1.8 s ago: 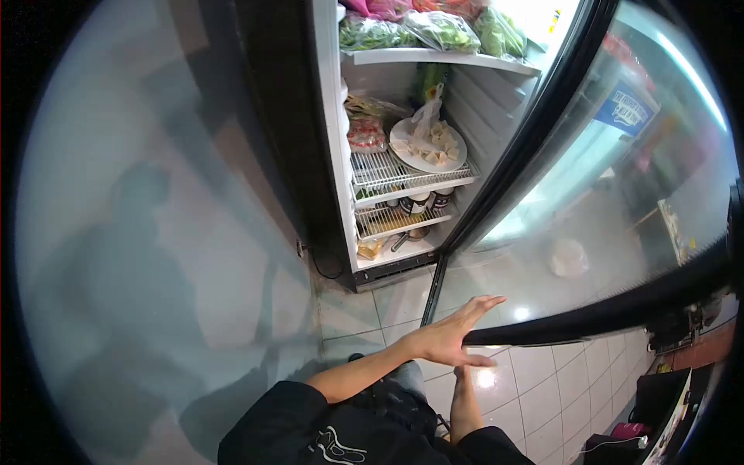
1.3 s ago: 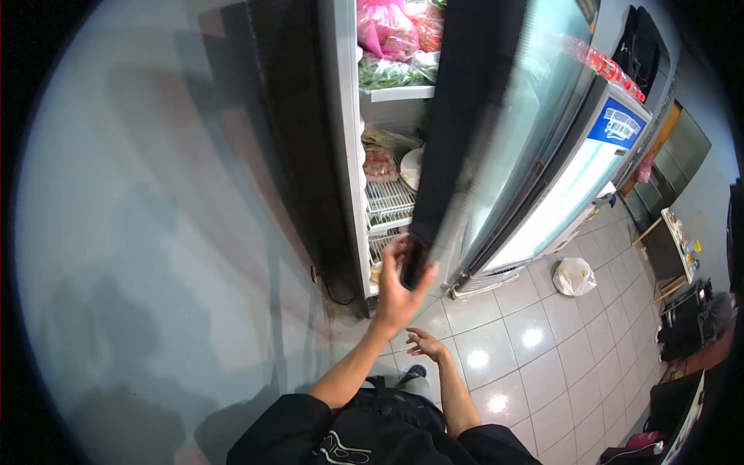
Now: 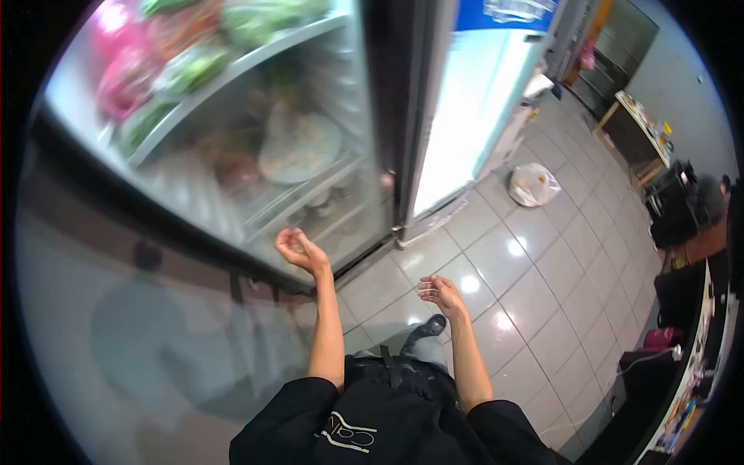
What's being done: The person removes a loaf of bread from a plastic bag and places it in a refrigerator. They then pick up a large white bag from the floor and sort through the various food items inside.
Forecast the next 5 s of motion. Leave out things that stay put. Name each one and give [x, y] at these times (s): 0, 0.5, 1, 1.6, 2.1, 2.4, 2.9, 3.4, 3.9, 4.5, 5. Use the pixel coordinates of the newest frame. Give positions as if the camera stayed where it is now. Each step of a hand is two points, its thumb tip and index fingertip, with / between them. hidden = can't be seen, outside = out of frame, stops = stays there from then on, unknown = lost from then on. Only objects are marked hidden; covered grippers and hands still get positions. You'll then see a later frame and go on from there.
large white plastic bag: [532, 185] [532, 185] [532, 185] [532, 185] [532, 185] [532, 185] [534, 182] [545, 181] [582, 145] [604, 107] [637, 188]
yellow noodle packs: hidden hidden hidden hidden hidden hidden hidden hidden [587, 124] [618, 85] [653, 167]
red and yellow seasoning sachets: hidden hidden [537, 182] [537, 182] [537, 182] [537, 182] [537, 182] [553, 179] [590, 140] [616, 107] [647, 193]
left hand: [296, 227]/[288, 227] [523, 232]/[521, 234] [559, 188]/[559, 192] [565, 160]/[563, 165] [558, 168]/[551, 172] [547, 173]/[540, 179] [541, 176]/[542, 179] [550, 165]/[553, 170] [581, 123]/[583, 127] [617, 79]/[609, 80] [643, 142]/[639, 146]
right hand: [433, 273]/[422, 278] [552, 256]/[545, 254] [587, 212]/[582, 211] [586, 166]/[584, 167] [562, 177]/[561, 172] [548, 182]/[547, 177] [551, 179]/[551, 180] [566, 176]/[565, 180] [597, 125]/[598, 129] [634, 110]/[639, 119] [662, 202]/[660, 208]

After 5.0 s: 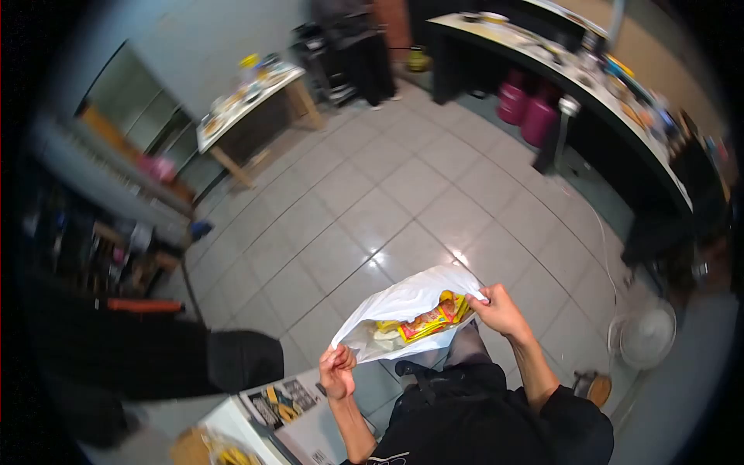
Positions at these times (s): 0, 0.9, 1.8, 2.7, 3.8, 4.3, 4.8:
large white plastic bag: [409, 314] [576, 178] [565, 28] [563, 41] [560, 56] [560, 46] [559, 43]
yellow noodle packs: [389, 327] [586, 139] [570, 12] [555, 16] [554, 23] stops
red and yellow seasoning sachets: [434, 319] [601, 169] [581, 16] [568, 24] [564, 22] [563, 34] [562, 44]
left hand: [330, 353]/[339, 354] [552, 104]/[554, 114] outside [548, 7]/[549, 11] [553, 18]/[552, 18] stops
right hand: [468, 294]/[479, 305] [631, 164]/[631, 173] [601, 10]/[602, 15] [589, 28]/[591, 31] [564, 55]/[564, 54] [563, 48]/[564, 45] [563, 45]/[562, 37]

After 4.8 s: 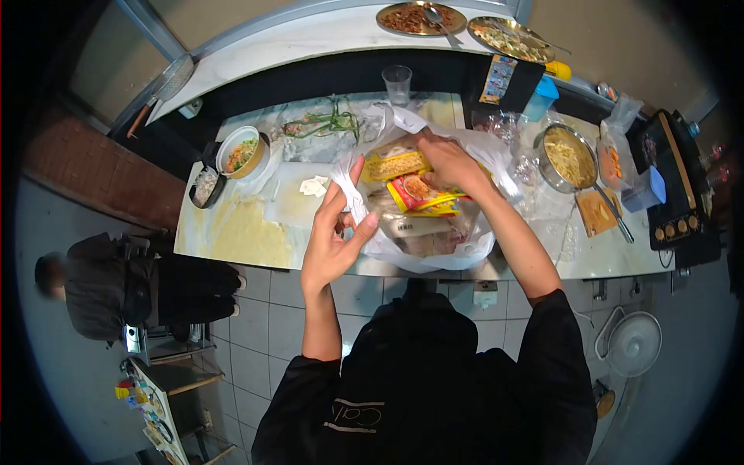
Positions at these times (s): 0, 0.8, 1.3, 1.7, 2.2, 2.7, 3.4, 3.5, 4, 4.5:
large white plastic bag: [424, 192] [430, 176] [428, 177] [426, 176] [421, 170] [421, 165] [421, 166] stops
yellow noodle packs: [395, 164] [398, 157] [396, 156] [393, 151] [389, 136] [394, 141] [389, 153] [389, 153] [389, 153] [379, 140]
left hand: [376, 212]/[366, 170] [382, 194]/[361, 149] [385, 193]/[367, 149] [378, 187]/[361, 147] [375, 174]/[359, 142] [375, 179]/[359, 144] [374, 190]/[351, 150] [375, 190]/[348, 150] [373, 190]/[355, 150] [360, 185]/[356, 173]
right hand: [430, 168]/[416, 137] [431, 157]/[424, 143] [431, 162]/[418, 145] [430, 160]/[412, 138] [416, 148]/[404, 125] [432, 155]/[421, 138] [422, 173]/[414, 165] [427, 174]/[418, 165] [417, 172]/[404, 158] [414, 169]/[396, 138]

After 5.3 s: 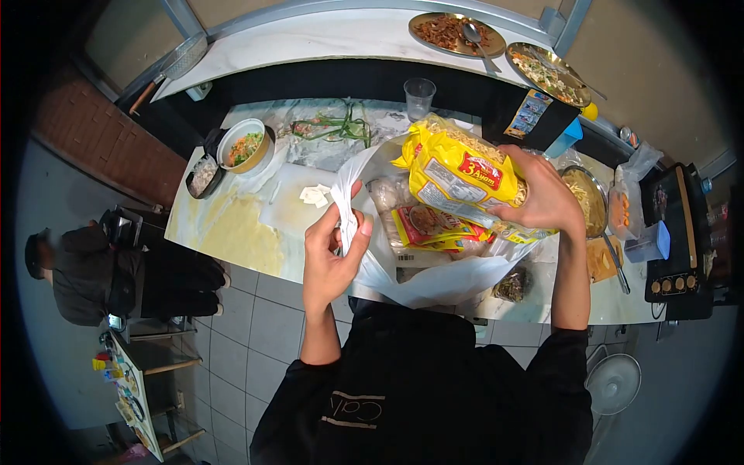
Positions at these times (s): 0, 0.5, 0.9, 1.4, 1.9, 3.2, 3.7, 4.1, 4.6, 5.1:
yellow noodle packs: [462, 174] [530, 176] [409, 62] [320, 130] [313, 134] [329, 152] [323, 157] [320, 142] [321, 131] [329, 133]
red and yellow seasoning sachets: [442, 228] [442, 228] [442, 228] [442, 228] [442, 228] [445, 221] stops
left hand: [368, 223]/[357, 184] [357, 213]/[327, 175] [378, 256]/[387, 235] [340, 263]/[350, 253] [326, 255]/[332, 248] [359, 250]/[356, 226] [333, 191]/[334, 143] [327, 170]/[336, 125] [327, 155]/[334, 107] [340, 158]/[342, 106]
right hand: [504, 206]/[503, 158] [558, 230]/[563, 159] [447, 85]/[460, 24] [331, 137]/[335, 108] [323, 145]/[327, 118] [446, 249]/[434, 208] [449, 241]/[441, 210] [452, 237]/[447, 213] [452, 229]/[448, 208] [448, 235]/[446, 211]

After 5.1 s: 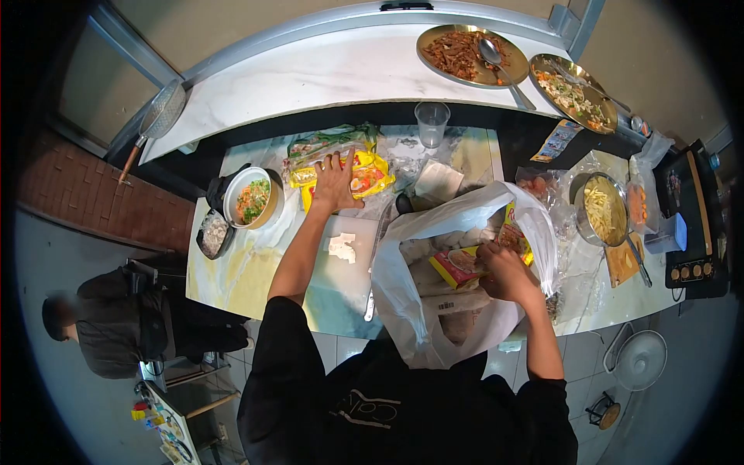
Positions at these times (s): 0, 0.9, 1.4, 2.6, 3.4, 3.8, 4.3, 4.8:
yellow noodle packs: [343, 177] [352, 171] [365, 183] [366, 184] [375, 156] [374, 148] [371, 154] [371, 154]
red and yellow seasoning sachets: [481, 258] [484, 259] [481, 258] [480, 263] [479, 265] [480, 270] [482, 267] [488, 282]
left hand: [359, 201]/[351, 144] [362, 193]/[353, 142] [360, 178]/[343, 144] [377, 194]/[355, 153] [375, 179]/[381, 131] [377, 171]/[374, 128] [401, 359]/[440, 313] [385, 334]/[406, 327]
right hand: [486, 280]/[482, 256] [488, 279]/[485, 256] [488, 276]/[483, 252] [485, 277]/[482, 252] [485, 276]/[483, 253] [489, 270]/[487, 252] [497, 267]/[491, 249] [483, 281]/[475, 249]

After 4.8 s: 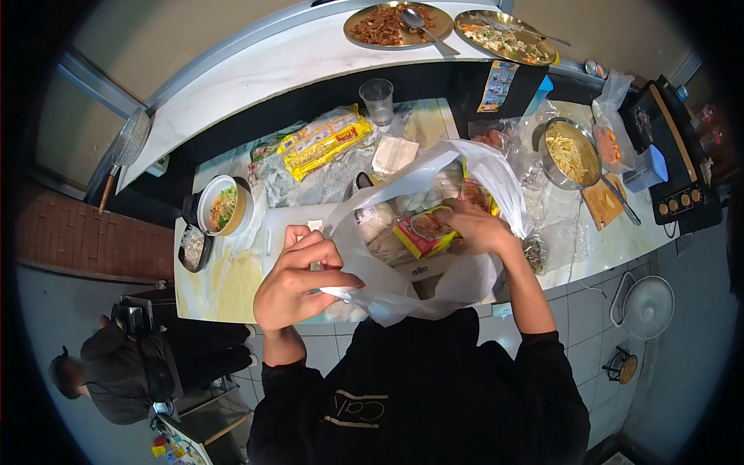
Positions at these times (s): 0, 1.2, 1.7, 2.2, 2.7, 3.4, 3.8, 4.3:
large white plastic bag: [424, 232] [430, 230] [447, 232] [454, 235] [454, 238] [447, 250] stops
red and yellow seasoning sachets: [442, 224] [452, 229] [472, 222] [492, 218] [494, 193] [483, 221] stops
left hand: [343, 294]/[359, 281] [375, 304]/[390, 281] [386, 323]/[399, 299] [398, 330]/[407, 320] [441, 347]/[424, 345] [422, 360]/[417, 349] [428, 364]/[419, 347] [419, 360]/[408, 339]
right hand: [452, 239]/[437, 207] [375, 211]/[374, 203] [425, 185]/[418, 181] [457, 185]/[452, 171] [417, 233]/[405, 222] [430, 273]/[415, 259] [413, 258]/[396, 242] [414, 255]/[393, 241]

